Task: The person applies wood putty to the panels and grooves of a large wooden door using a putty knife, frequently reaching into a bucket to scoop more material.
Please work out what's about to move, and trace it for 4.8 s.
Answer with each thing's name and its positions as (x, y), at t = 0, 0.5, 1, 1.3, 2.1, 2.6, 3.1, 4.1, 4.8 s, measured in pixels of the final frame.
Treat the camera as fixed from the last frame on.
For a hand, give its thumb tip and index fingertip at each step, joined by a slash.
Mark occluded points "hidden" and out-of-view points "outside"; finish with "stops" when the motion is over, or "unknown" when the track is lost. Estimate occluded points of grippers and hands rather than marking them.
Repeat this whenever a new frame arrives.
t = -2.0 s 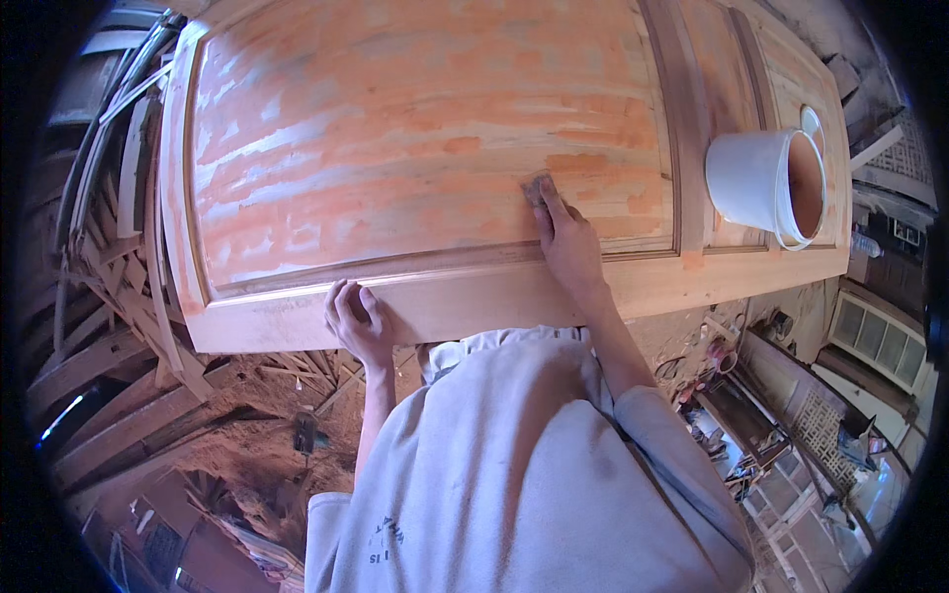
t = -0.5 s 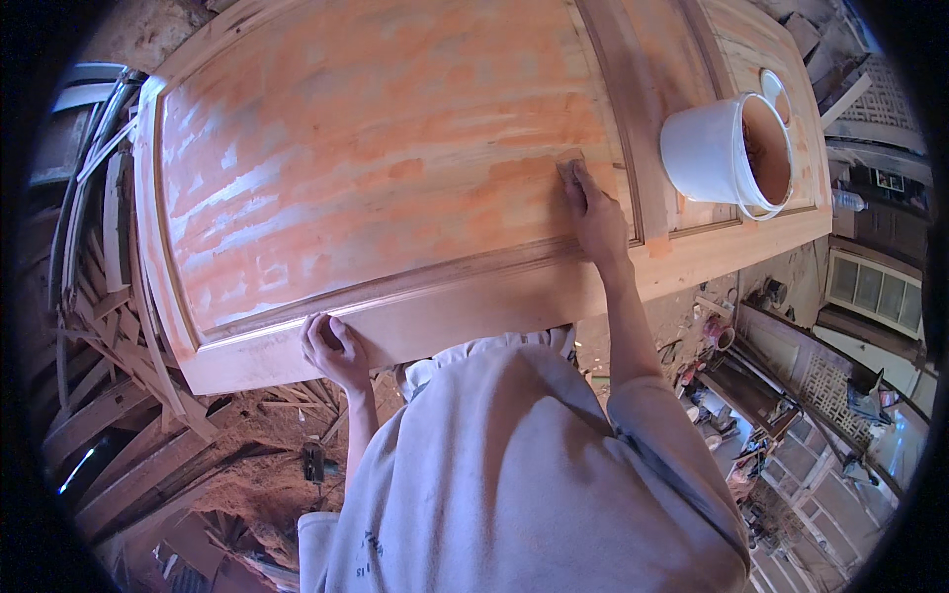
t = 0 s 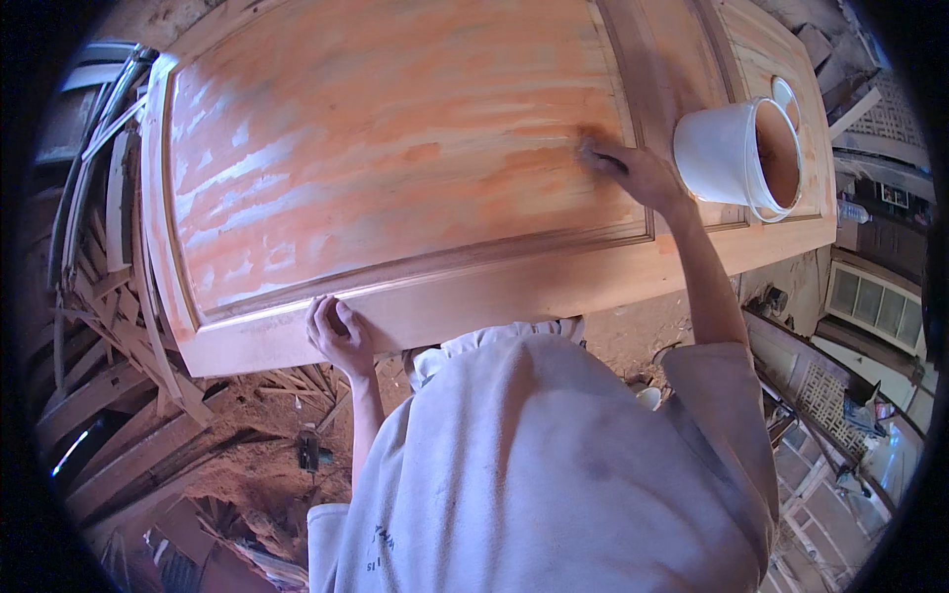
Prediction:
putty knife: (605, 159) (603, 163) (596, 178) (591, 164) (570, 171) (565, 151) (630, 152) (539, 170) (518, 168)
left hand: (339, 304)/(331, 299) (339, 306)/(331, 299) (339, 306)/(329, 300) (339, 305)/(329, 300) (339, 306)/(330, 300) (336, 307)/(329, 301) (313, 325)/(301, 314) (212, 306)/(201, 319) (213, 306)/(202, 316)
right hand: (599, 164)/(593, 145) (597, 169)/(604, 146) (592, 176)/(600, 154) (585, 163)/(596, 147) (566, 169)/(574, 151) (563, 158)/(559, 137) (619, 156)/(614, 132) (536, 170)/(545, 147) (516, 172)/(523, 149)

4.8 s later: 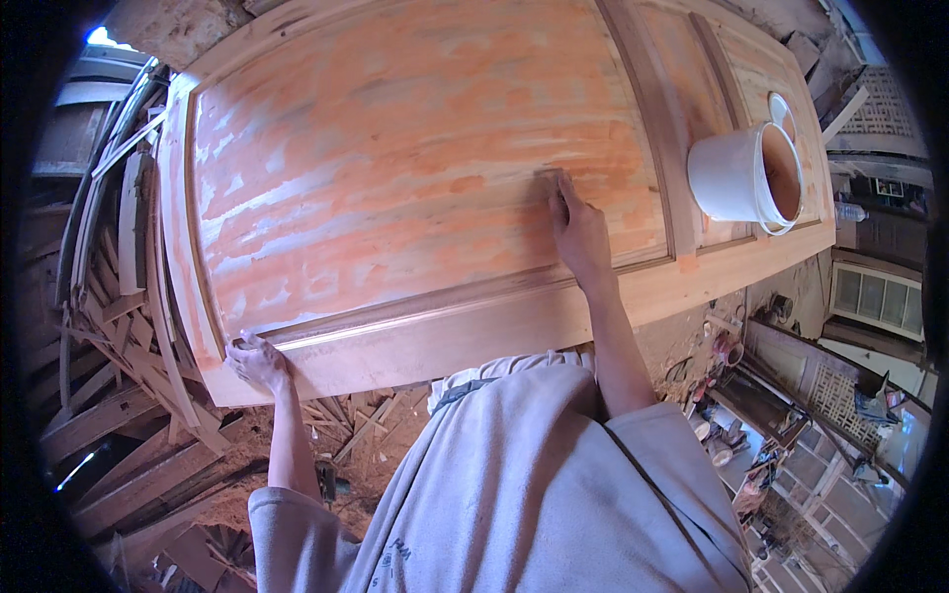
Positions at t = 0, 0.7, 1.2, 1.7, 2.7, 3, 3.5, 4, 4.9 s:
putty knife: (558, 196) (537, 195) (554, 186) (622, 182) (563, 178) (599, 193) (545, 200) (530, 202) (580, 187)
right hand: (556, 200)/(561, 178) (535, 201)/(546, 176) (549, 192)/(546, 168) (610, 188)/(611, 165) (559, 178)/(556, 157) (583, 201)/(582, 176) (542, 205)/(554, 179) (526, 209)/(540, 180) (571, 201)/(567, 178)

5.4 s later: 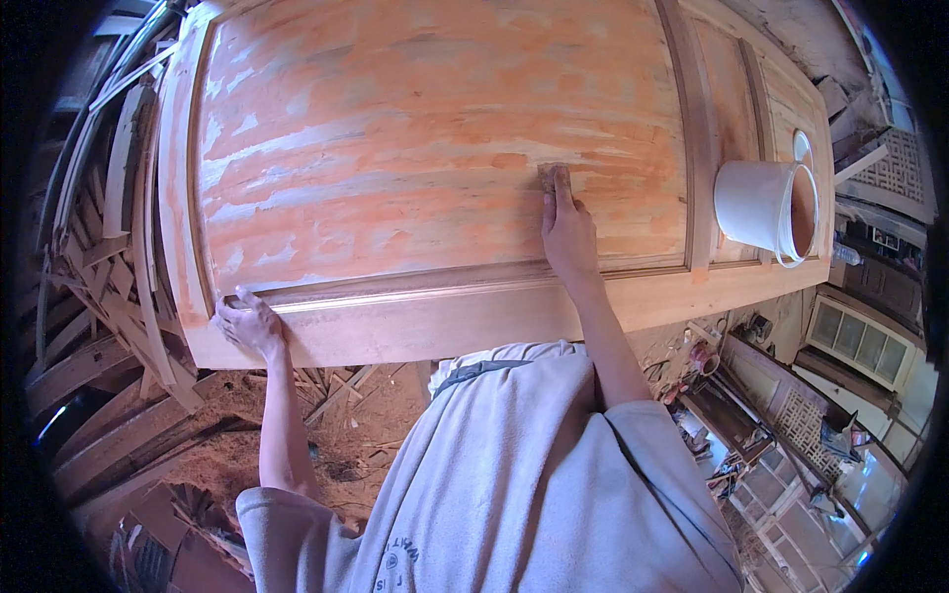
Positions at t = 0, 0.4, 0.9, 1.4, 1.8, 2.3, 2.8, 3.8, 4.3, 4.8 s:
putty knife: (553, 190) (543, 194) (532, 195) (536, 193) (520, 194) (531, 182) (636, 203) (644, 362) (760, 302) (801, 234)
left hand: (238, 288)/(218, 299) (239, 287)/(219, 298) (239, 287)/(218, 298) (238, 288)/(219, 299) (238, 288)/(219, 298) (239, 287)/(219, 296) (240, 288)/(219, 300) (236, 288)/(220, 297) (289, 381)/(275, 380) (358, 377)/(355, 374)
right hand: (547, 199)/(561, 169) (537, 202)/(551, 172) (523, 204)/(538, 170) (531, 201)/(546, 174) (514, 202)/(531, 171) (530, 191)/(527, 165) (624, 209)/(624, 187) (644, 377)/(643, 357) (751, 325)/(751, 311) (806, 248)/(807, 238)

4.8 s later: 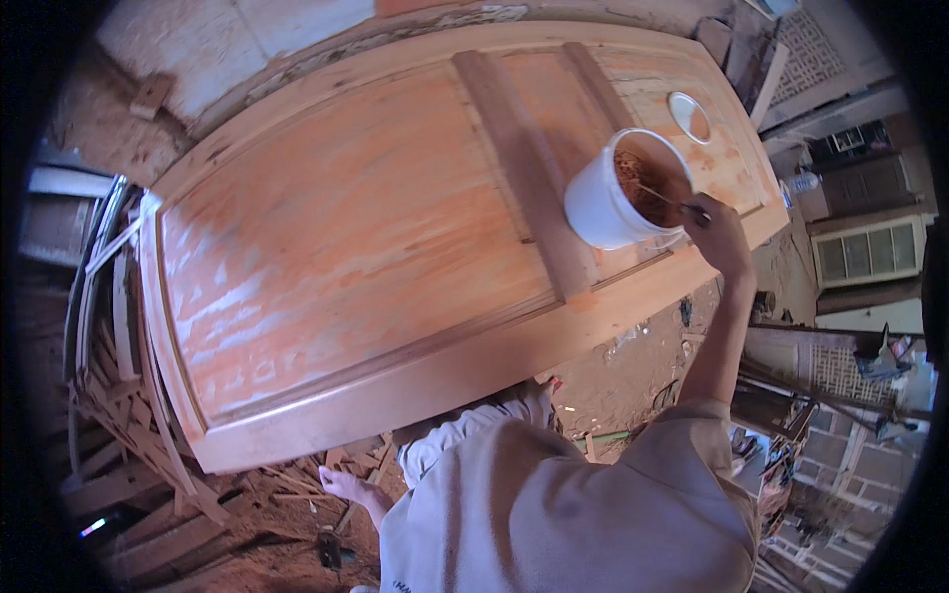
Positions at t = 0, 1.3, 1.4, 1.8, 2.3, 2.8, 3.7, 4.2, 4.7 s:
putty knife: (675, 203) (666, 182) (663, 184) (664, 179) (682, 194) (683, 209) (675, 235) (487, 244) (308, 189)
left hand: (317, 467)/(321, 467) (320, 413)/(323, 432) (320, 415)/(323, 435) (317, 427)/(322, 434) (306, 430)/(312, 444) (314, 433)/(312, 435) (320, 464)/(318, 465) (262, 409)/(249, 409) (309, 415)/(281, 408)
right hand: (687, 214)/(686, 202) (668, 186)/(662, 172) (663, 192)/(656, 178) (685, 186)/(674, 190) (690, 222)/(696, 210) (686, 226)/(684, 221) (682, 263)/(668, 247) (489, 230)/(482, 217) (306, 187)/(309, 182)

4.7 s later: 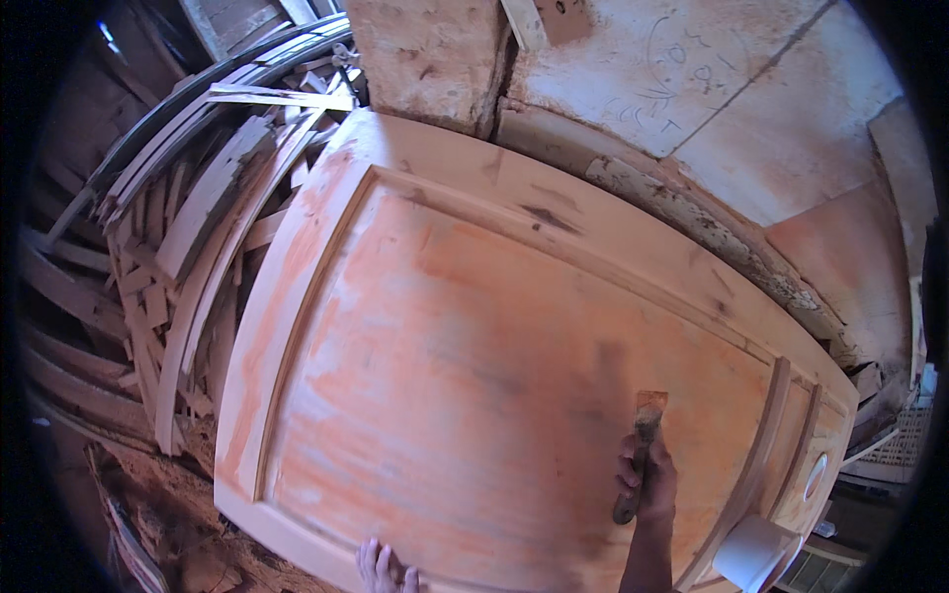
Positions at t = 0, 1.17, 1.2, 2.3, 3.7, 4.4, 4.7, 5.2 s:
putty knife: (644, 440) (564, 228) (559, 231) (564, 226) (558, 197) (575, 229) (615, 230) (550, 196)
right hand: (651, 446)/(644, 423) (564, 238)/(566, 210) (561, 238)/(563, 211) (554, 216)/(552, 197) (545, 212)/(550, 201) (554, 221)/(557, 202) (596, 226)/(595, 210) (534, 215)/(534, 199)

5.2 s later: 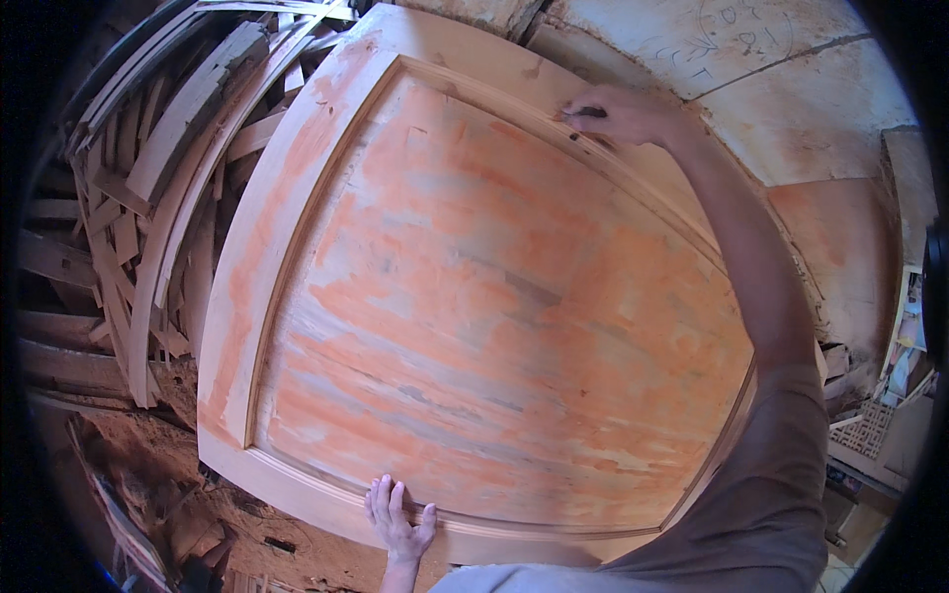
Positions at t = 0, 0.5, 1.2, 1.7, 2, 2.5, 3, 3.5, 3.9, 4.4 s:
putty knife: (589, 113) (726, 222) (617, 122) (666, 152) (755, 270) (742, 370) (737, 283) (749, 281) (736, 264) (729, 277)
left hand: (432, 506)/(397, 485) (433, 501)/(400, 480) (428, 498)/(390, 476) (429, 501)/(390, 478) (425, 500)/(387, 477) (388, 495)/(360, 475) (374, 497)/(342, 473) (383, 503)/(354, 481) (393, 500)/(374, 480) (403, 496)/(377, 475)
right hand: (573, 128)/(568, 114) (711, 184)/(700, 194) (605, 130)/(603, 117) (655, 160)/(653, 152) (770, 242)/(754, 252) (759, 359)/(748, 356) (738, 283)/(738, 267) (744, 275)/(745, 259) (733, 264)/(728, 258) (728, 274)/(730, 261)

